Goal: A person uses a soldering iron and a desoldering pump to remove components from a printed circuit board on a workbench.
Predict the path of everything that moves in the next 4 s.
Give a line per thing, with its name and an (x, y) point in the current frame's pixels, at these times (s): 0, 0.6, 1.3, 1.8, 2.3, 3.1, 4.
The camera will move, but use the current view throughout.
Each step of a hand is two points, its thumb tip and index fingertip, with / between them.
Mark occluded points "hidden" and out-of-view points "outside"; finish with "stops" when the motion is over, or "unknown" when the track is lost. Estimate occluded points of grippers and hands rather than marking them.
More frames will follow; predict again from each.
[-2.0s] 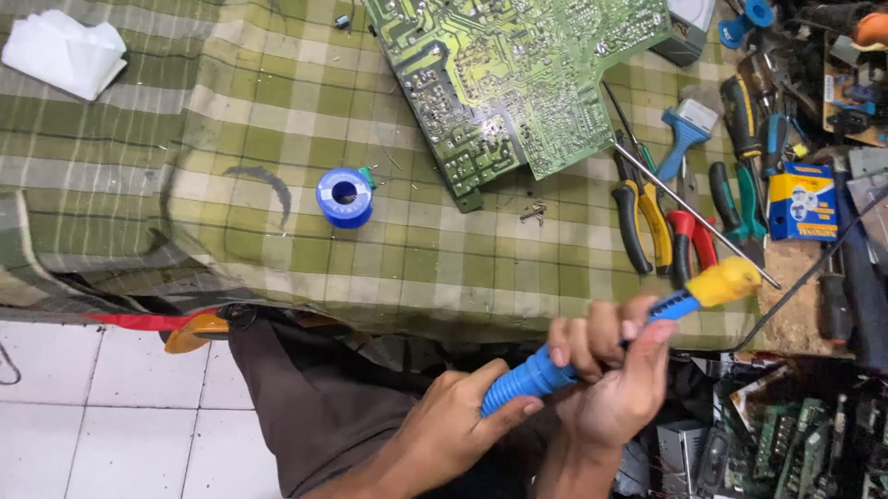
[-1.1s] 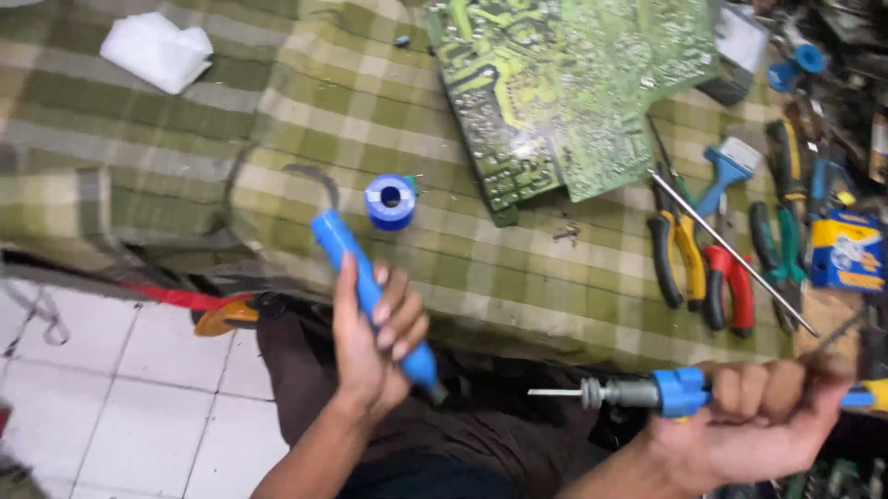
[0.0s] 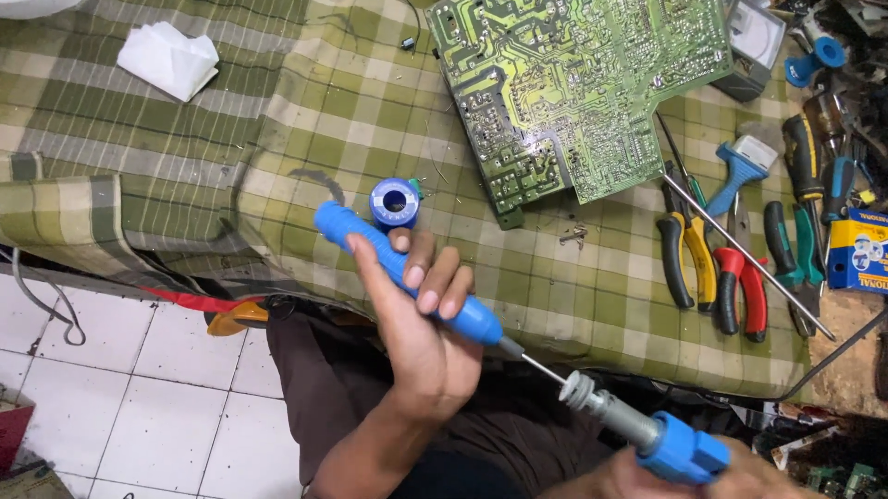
blue desoldering pump barrel: (413, 277) (369, 274) (401, 276) (391, 257) (402, 261) (389, 250) (375, 255)
blue pump plunger with yellow cap: (683, 450) (617, 416) (624, 443) (645, 455) (620, 453) (587, 438) (574, 447)
left hand: (350, 242)/(398, 251) (314, 248)/(373, 257) (346, 244)/(405, 261) (323, 217)/(381, 229) (337, 217)/(396, 230) (324, 212)/(382, 222) (313, 218)/(369, 228)
right hand: (630, 366)/(637, 362) (624, 432)/(605, 370) (628, 452)/(614, 426) (680, 469)/(663, 445) (656, 472)/(634, 440) (572, 452)/(586, 417) (523, 441)/(589, 433)

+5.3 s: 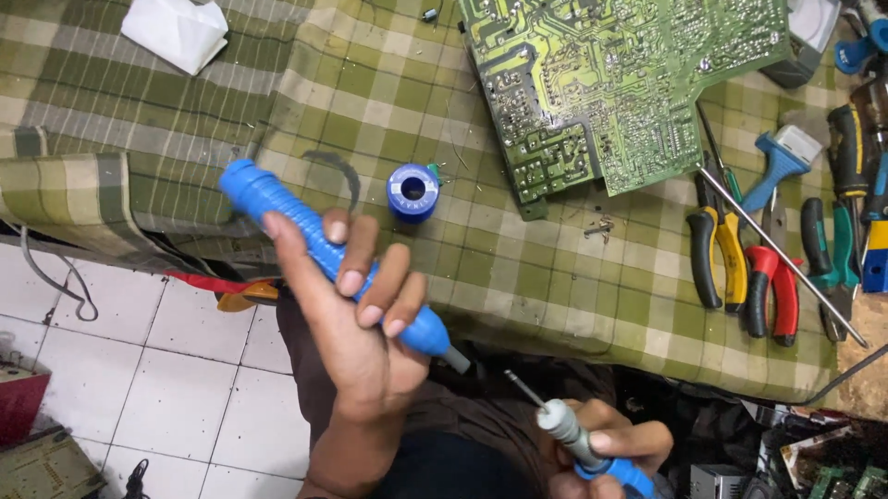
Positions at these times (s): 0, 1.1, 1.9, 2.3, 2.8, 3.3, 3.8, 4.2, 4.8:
blue desoldering pump barrel: (340, 263) (487, 280) (575, 40) (558, 56) (555, 81) (535, 84) (528, 97) (521, 112) (489, 89)
blue pump plunger with yellow cap: (605, 466) (850, 474) outside outside outside (843, 90) (844, 87) (822, 88) (731, 72)
left hand: (271, 228)/(335, 242) (498, 316)/(492, 260) (612, 59)/(661, 0) (592, 81)/(638, 21) (601, 108)/(631, 43) (593, 93)/(615, 55) (588, 133)/(599, 74) (589, 138)/(588, 84) (558, 119)/(540, 69)
right hand: (584, 470)/(602, 447) (748, 419)/(776, 393) outside/(858, 44) (856, 79)/(809, 48) (733, 77)/(703, 58) (696, 97)/(707, 57) (654, 129)/(686, 64) (646, 133)/(666, 78) (688, 127)/(750, 51)

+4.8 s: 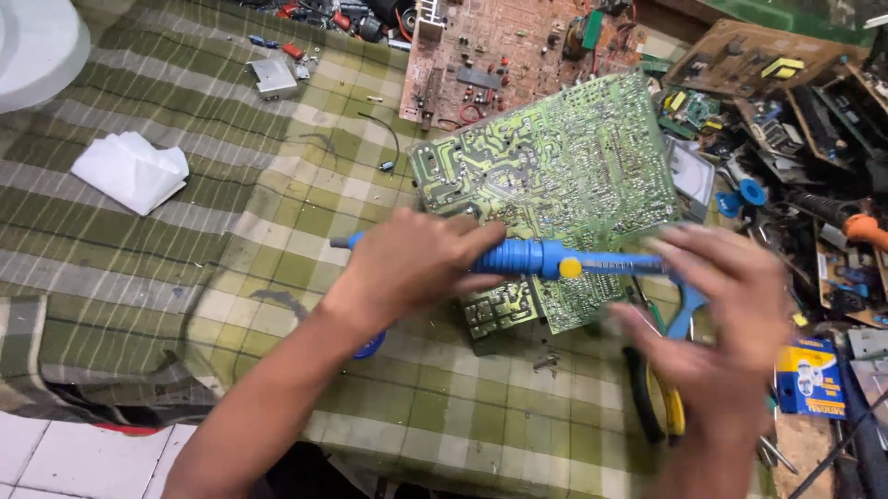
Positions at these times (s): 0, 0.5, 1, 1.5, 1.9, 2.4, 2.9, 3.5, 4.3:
blue desoldering pump barrel: (441, 251) (443, 256) (440, 272) (445, 276) (443, 275) (454, 244) (407, 242) (385, 252) (384, 270)
blue pump plunger with yellow cap: (645, 265) (631, 291) (630, 300) (628, 302) (633, 308) (645, 298) (566, 347) (539, 359) (548, 364)
left hand: (505, 281)/(487, 237) (490, 288)/(494, 248) (493, 304)/(491, 267) (492, 301)/(493, 267) (496, 311)/(491, 271) (520, 299)/(503, 238) (351, 176)/(377, 218) (345, 167)/(358, 236) (355, 201)/(359, 266)
right hand: (617, 304)/(657, 251) (556, 290)/(561, 268) (551, 298)/(558, 282) (553, 301)/(554, 288) (553, 306)/(559, 288) (575, 289)/(584, 271) (514, 336)/(501, 303) (471, 347)/(477, 327) (471, 362)/(483, 316)

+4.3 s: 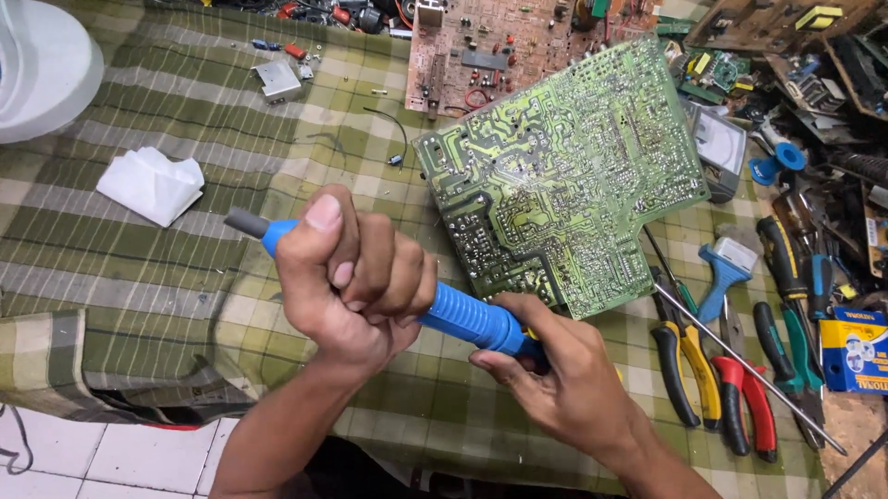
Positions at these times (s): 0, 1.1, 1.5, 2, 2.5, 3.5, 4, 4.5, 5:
blue desoldering pump barrel: (372, 277) (385, 261) (413, 280) (417, 295) (399, 272) (379, 275) (342, 426) outside outside
blue pump plunger with yellow cap: (558, 360) (561, 337) (550, 366) (559, 384) (544, 364) (564, 367) (605, 451) outside outside
left hand: (337, 209)/(347, 275) (306, 186)/(353, 252) (389, 212)/(392, 275) (303, 214)/(367, 275) (320, 184)/(364, 258) (257, 200)/(324, 261) (420, 464)/(418, 418) outside outside
right hand: (478, 361)/(489, 313) (481, 323)/(511, 279) (484, 340)/(515, 322) (497, 380)/(477, 332) (475, 360)/(481, 317) (536, 384)/(511, 309) outside/(590, 429) outside outside

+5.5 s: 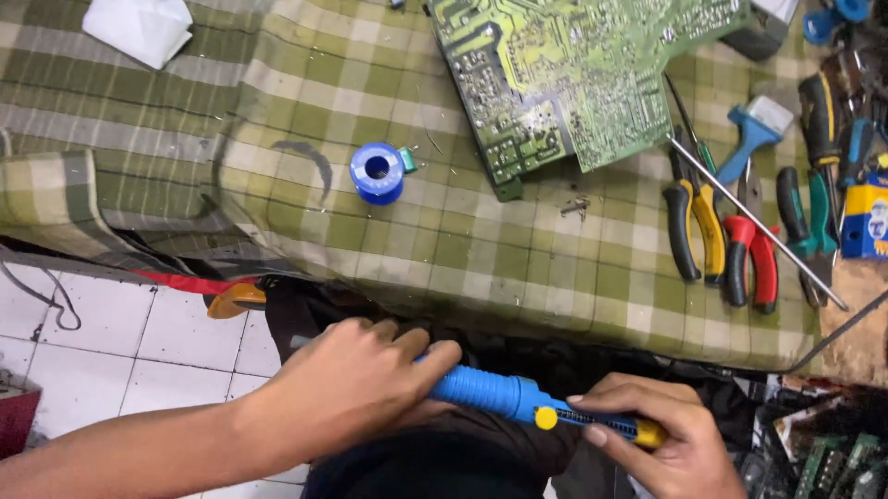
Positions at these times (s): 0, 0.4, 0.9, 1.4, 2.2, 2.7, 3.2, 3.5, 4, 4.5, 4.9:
blue desoldering pump barrel: (416, 371) (410, 408) (419, 378) (410, 373) (478, 386) (525, 404) (534, 411) (518, 390) (541, 412) (522, 424) (487, 348)
blue pump plunger with yellow cap: (594, 420) (583, 432) (594, 416) (589, 403) (645, 327) (698, 326) (673, 292) (665, 288) (672, 330) (642, 314) (648, 318)
left hand: (455, 411)/(431, 367) (464, 417)/(421, 395) (475, 389)/(439, 362) (453, 377)/(429, 359) (497, 399)/(483, 365) (543, 417)/(519, 398) (555, 432)/(520, 438) (541, 405)/(518, 407) (542, 423)/(525, 447) (519, 421)/(524, 461) (566, 406)/(538, 313)
right hand: (582, 431)/(573, 409) (549, 471)/(544, 422) (578, 437)/(578, 396) (584, 422)/(574, 386) (695, 328)/(690, 287) (608, 330)/(643, 357) (608, 312)/(627, 337) (605, 308)/(613, 329) (723, 302)/(754, 263) (671, 293)/(695, 254) (725, 321)/(742, 288)

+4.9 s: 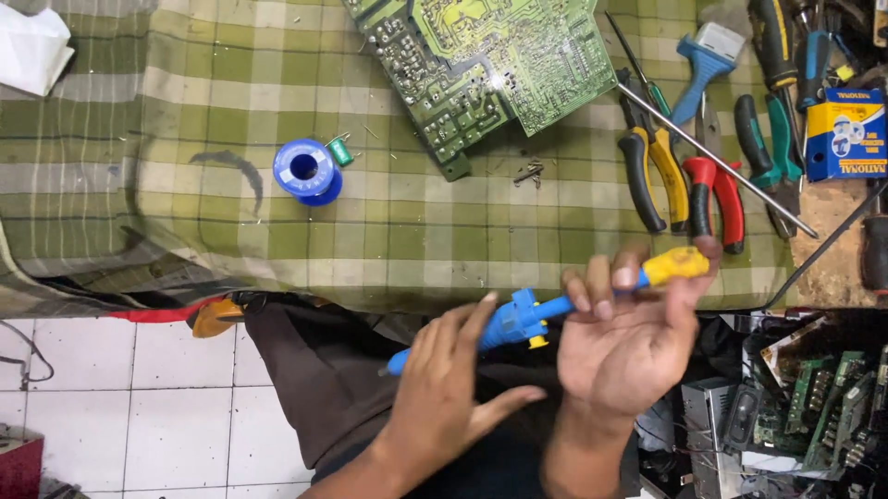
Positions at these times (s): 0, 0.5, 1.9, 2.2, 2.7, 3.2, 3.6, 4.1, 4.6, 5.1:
blue desoldering pump barrel: (447, 344) (511, 389) (482, 382) (491, 378) (457, 362) (485, 402) (495, 277) (527, 115) (522, 64) (551, 64)
blue pump plunger with yellow cap: (604, 290) (609, 306) (597, 314) (594, 301) (531, 273) (525, 217) outside outside outside outside
thin green-handled file: (642, 75) (642, 75) (642, 75) (642, 75) (642, 75) (658, 63) outside outside (790, 49) (713, 104)
left hand: (535, 390)/(495, 298) (560, 378)/(551, 339) (530, 377)/(508, 374) (534, 382)/(515, 352) (492, 363)/(478, 332) (523, 353)/(488, 324) (560, 162)/(533, 127) outside outside (615, 13)/outside
right hand: (680, 282)/(694, 245) (672, 269)/(671, 241) (703, 284)/(706, 264) (707, 268)/(704, 225) (744, 263)/(751, 254) (680, 74)/(701, 84) outside outside unknown

